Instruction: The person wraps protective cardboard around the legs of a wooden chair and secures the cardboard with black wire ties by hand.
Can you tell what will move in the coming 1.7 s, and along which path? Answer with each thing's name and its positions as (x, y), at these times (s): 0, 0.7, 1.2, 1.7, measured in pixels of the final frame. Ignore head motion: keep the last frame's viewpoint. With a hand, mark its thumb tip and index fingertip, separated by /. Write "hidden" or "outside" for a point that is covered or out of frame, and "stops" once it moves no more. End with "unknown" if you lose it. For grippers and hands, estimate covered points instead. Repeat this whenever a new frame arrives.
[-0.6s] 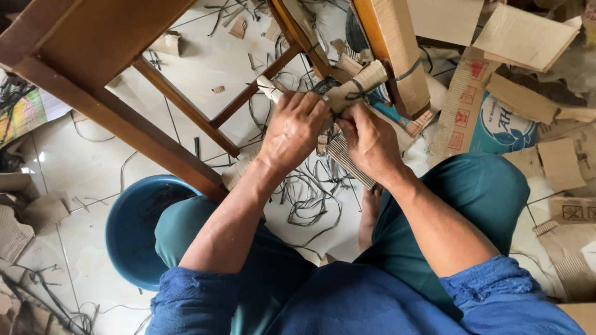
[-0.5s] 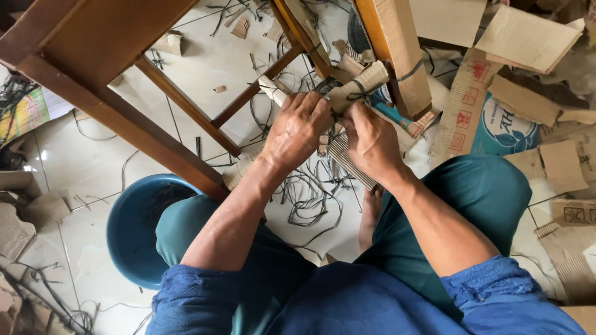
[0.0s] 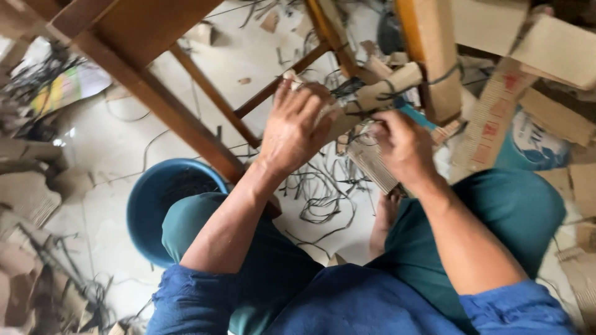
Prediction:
wooden chair partly wrapped in cardboard: (277, 84) (258, 113) (253, 125) (245, 117)
left hand: (333, 108)/(330, 98) (122, 142)/(194, 138) (116, 148)/(186, 159) (153, 140)/(181, 154)
right hand: (374, 123)/(375, 119) (415, 80)/(441, 89) (425, 75)/(444, 89) (435, 91)/(436, 95)

